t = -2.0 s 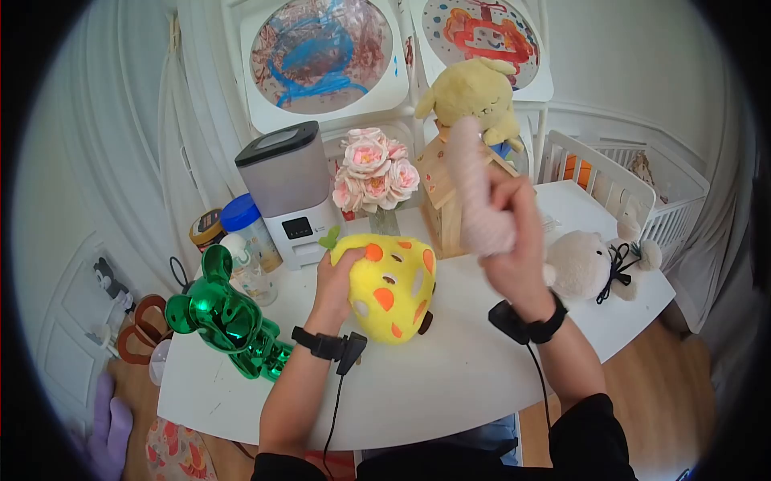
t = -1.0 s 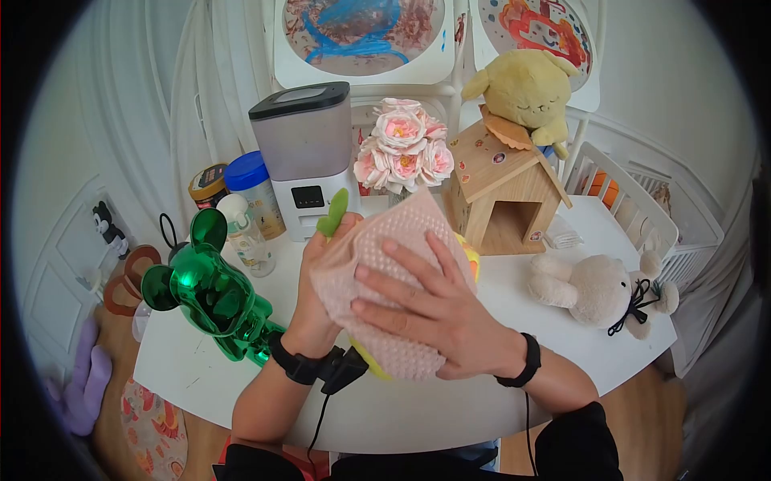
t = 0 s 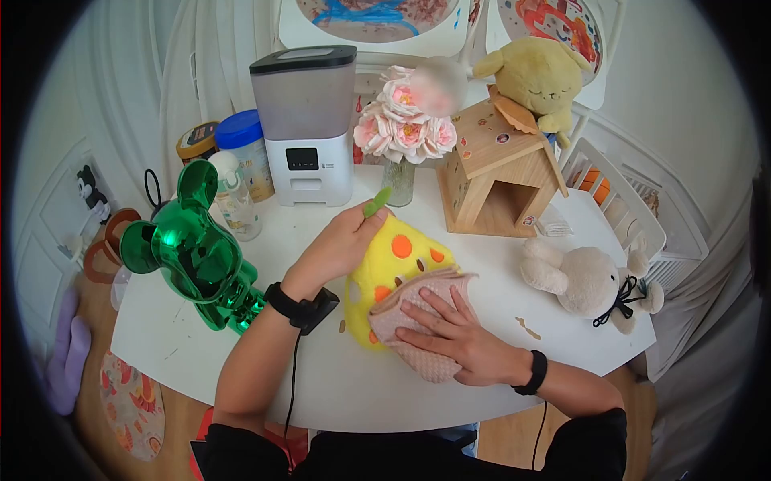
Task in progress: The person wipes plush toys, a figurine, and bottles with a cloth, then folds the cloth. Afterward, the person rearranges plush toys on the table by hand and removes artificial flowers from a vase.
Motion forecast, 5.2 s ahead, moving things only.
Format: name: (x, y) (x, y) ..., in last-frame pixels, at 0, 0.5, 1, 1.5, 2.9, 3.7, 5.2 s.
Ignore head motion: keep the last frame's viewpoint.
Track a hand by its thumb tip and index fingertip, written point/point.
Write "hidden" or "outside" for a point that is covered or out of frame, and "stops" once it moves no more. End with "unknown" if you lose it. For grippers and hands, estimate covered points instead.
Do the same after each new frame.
yellow spotted cheese-shaped plush toy: (393, 272) (403, 282) (400, 278) (394, 286) (373, 288) (365, 302) (400, 309)
pink waffle cloth: (422, 322) (495, 239) (423, 353) (458, 251) (429, 301) (424, 279) (479, 261)
left hand: (385, 210)/(388, 220) (387, 204)/(411, 214) (379, 204)/(401, 217) (384, 206)/(408, 215) (385, 227)/(399, 233) (393, 241)/(384, 234) (395, 264)/(412, 238)
right hand: (460, 359)/(400, 330) (478, 281)/(478, 223) (457, 388)/(402, 375) (450, 291)/(438, 229) (458, 345)/(402, 308) (445, 333)/(412, 276) (484, 325)/(476, 253)

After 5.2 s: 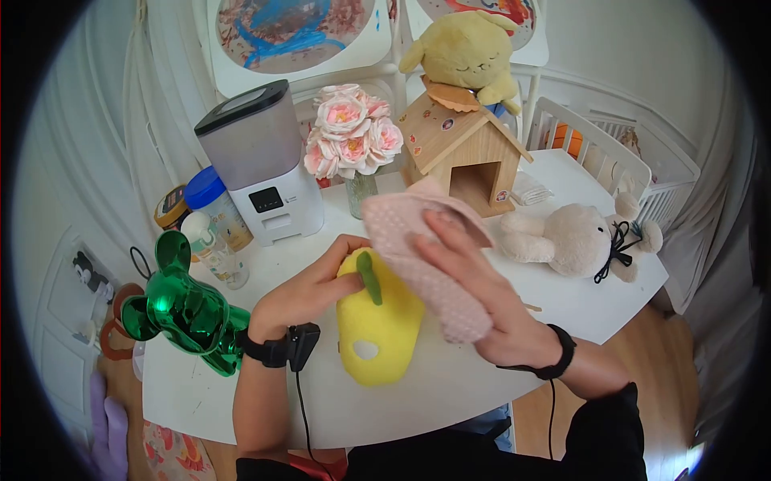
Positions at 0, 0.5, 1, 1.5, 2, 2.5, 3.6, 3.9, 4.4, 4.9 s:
yellow spotted cheese-shaped plush toy: (377, 320) (365, 301) (345, 356) (373, 313) (354, 347) (392, 315) (390, 323) (359, 334) (380, 318) (378, 313)
pink waffle cloth: (428, 259) (418, 361) (379, 302) (491, 302) (407, 306) (492, 322) (482, 309) (402, 309) (471, 290) (446, 301)
left hand: (359, 279)/(372, 249) (336, 254)/(355, 234) (348, 277)/(364, 240) (357, 286)/(374, 244) (355, 311)/(387, 241) (354, 280)/(375, 267) (338, 292)/(348, 286) (366, 246)/(367, 264) (374, 301)/(373, 250) (374, 302)/(370, 247)
right hand: (456, 318)/(415, 254) (467, 382)/(413, 371) (418, 346)/(361, 331) (510, 339)/(470, 323) (429, 358)/(382, 331) (512, 349)/(475, 330) (514, 343)/(469, 294) (428, 357)/(378, 310) (503, 345)/(462, 295) (478, 340)/(427, 310)

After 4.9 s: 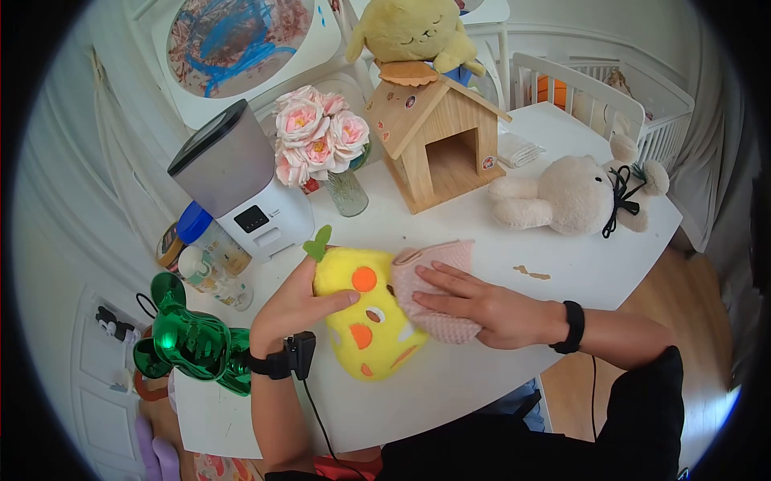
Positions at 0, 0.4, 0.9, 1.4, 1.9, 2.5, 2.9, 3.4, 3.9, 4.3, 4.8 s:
yellow spotted cheese-shaped plush toy: (367, 313) (388, 311) (359, 310) (318, 268) (352, 292) (315, 282) (313, 315) (355, 243) (350, 222) (355, 242) (349, 247)
pink waffle cloth: (436, 289) (462, 243) (448, 324) (380, 306) (476, 298) (385, 348) (393, 263) (454, 293) (454, 307) (421, 258) (431, 251)
left hand: (359, 303)/(349, 247) (350, 315)/(368, 263) (325, 288)/(331, 265) (335, 273)/(333, 272) (305, 253)/(293, 264) (255, 249)/(257, 262) (282, 253)/(313, 247) (292, 248)/(303, 226) (311, 243)/(329, 215) (349, 253)/(379, 233) (348, 259)/(375, 237)
right hand: (479, 323)/(415, 303) (510, 279)/(453, 224) (492, 352)/(430, 331) (426, 349)/(360, 324) (514, 330)/(471, 295) (456, 391)/(382, 387) (452, 330)/(405, 278) (451, 281)/(429, 255) (470, 274)/(446, 261) (437, 313)/(393, 249) (452, 312)/(405, 228)

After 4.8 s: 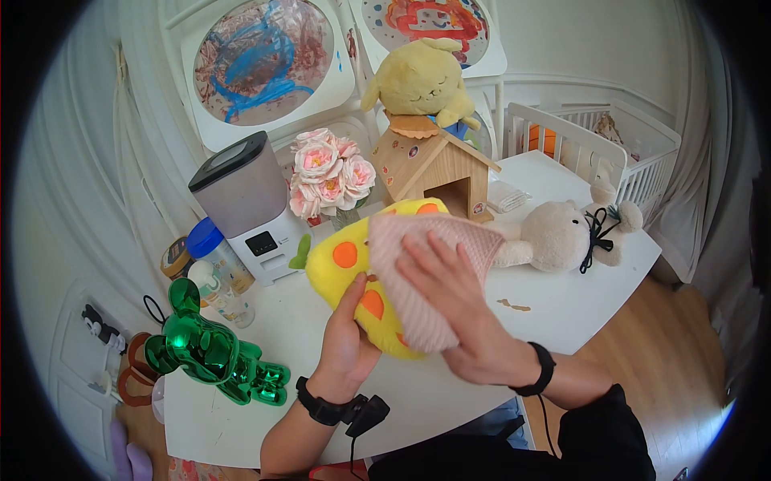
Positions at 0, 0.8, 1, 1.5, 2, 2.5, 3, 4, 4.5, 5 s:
yellow spotted cheese-shaped plush toy: (359, 272) (349, 262) (392, 254) (394, 308) (405, 327) (400, 246) (365, 291) (394, 256) (401, 295) (370, 282)
pink waffle cloth: (428, 274) (419, 290) (398, 333) (442, 260) (427, 259) (399, 313) (425, 298) (399, 332) (499, 258) (432, 317)
left hand: (358, 281)/(380, 265) (359, 285)/(380, 273) (359, 282)/(390, 274) (392, 289)/(400, 270) (394, 293)/(391, 263) (383, 313)/(383, 279) (373, 282)/(386, 261) (333, 259)/(379, 256) (348, 284)/(362, 263) (344, 269)/(349, 255)
right hand: (443, 325)/(409, 255) (436, 346)/(383, 286) (421, 385)/(361, 346) (455, 299)/(425, 233) (431, 312)/(394, 248) (407, 365)/(352, 316) (416, 348)/(384, 288) (393, 385)/(354, 337) (481, 223)/(463, 226) (422, 348)/(416, 278)

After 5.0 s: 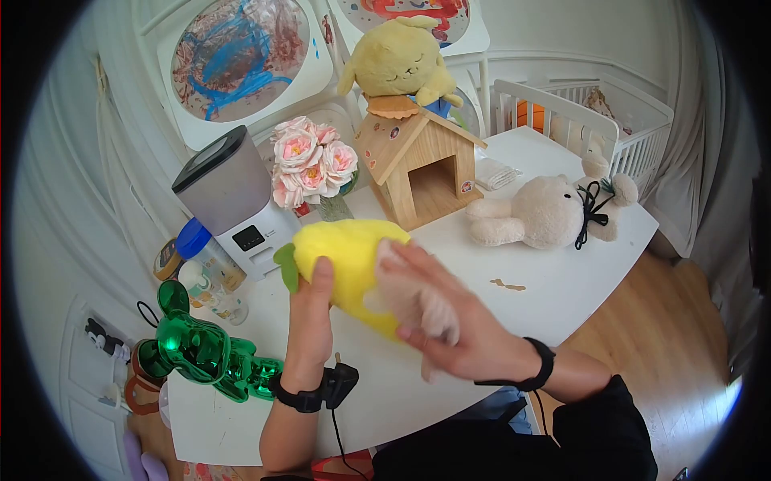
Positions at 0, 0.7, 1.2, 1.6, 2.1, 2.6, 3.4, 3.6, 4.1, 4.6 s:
yellow spotted cheese-shaped plush toy: (352, 269) (381, 355) (369, 309) (393, 289) (356, 264) (373, 259) (322, 287) (266, 267) (315, 279) (432, 218)
pink waffle cloth: (416, 303) (368, 286) (438, 244) (488, 267) (405, 327) (394, 330) (456, 318) (431, 338) (424, 366) (424, 366)
white bunny plush with black ribbon: (557, 213) (557, 213) (557, 213) (557, 213) (557, 213) (557, 213) (557, 213) (557, 213) (564, 209) (585, 206)
left hand: (323, 257)/(329, 243) (333, 278)/(342, 261) (293, 280)/(329, 264) (287, 258)/(308, 244) (335, 278)/(337, 246) (348, 286)/(337, 248) (252, 313)/(243, 259) (205, 306)/(202, 268) (246, 277)/(244, 235) (406, 185)/(403, 149)
right hand: (408, 336)/(396, 262) (371, 314)/(341, 250) (428, 265)/(413, 215) (463, 222)/(431, 227) (404, 363)/(354, 328) (384, 368)/(331, 316) (434, 285)/(416, 282) (411, 325)/(402, 314) (532, 245)/(526, 210) (483, 238)/(471, 183)

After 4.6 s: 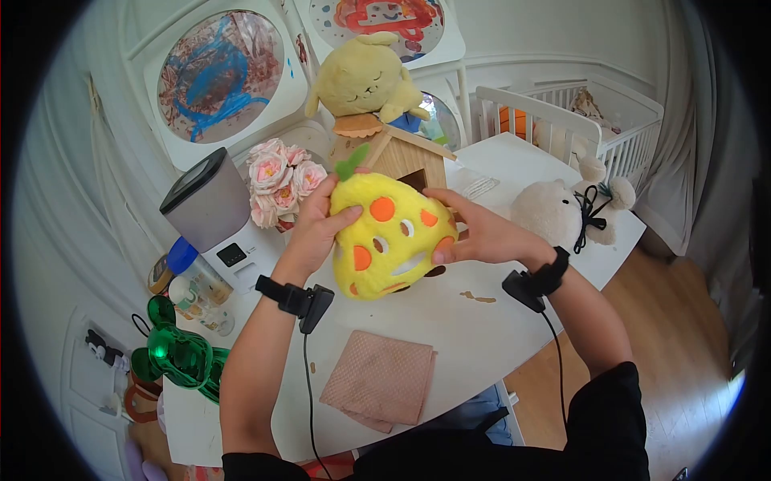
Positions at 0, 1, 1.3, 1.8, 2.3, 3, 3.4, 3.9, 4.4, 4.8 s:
yellow spotted cheese-shaped plush toy: (388, 236) (413, 211) (413, 211) (412, 209) (411, 215) stops
white bunny plush with black ribbon: (559, 216) (559, 216) (559, 216) (559, 216) (559, 216) (559, 216) (559, 216) (554, 218) (451, 230) (270, 354)
left hand: (358, 206)/(357, 171) (392, 229)/(380, 204) (389, 228)/(377, 207) (383, 223)/(367, 198) (393, 238)/(374, 210) (391, 241)/(374, 209) (379, 256)/(364, 224) (378, 404)/(385, 361) (376, 431)/(293, 287) (197, 358)/(215, 322)
right hand: (436, 255)/(428, 199) (448, 209)/(447, 196) (447, 217)/(449, 202) (443, 213)/(446, 198) (444, 219)/(442, 201) (447, 225)/(444, 206) (479, 226)/(458, 198) (573, 250)/(566, 191) (451, 306)/(473, 231) (379, 339)/(357, 305)

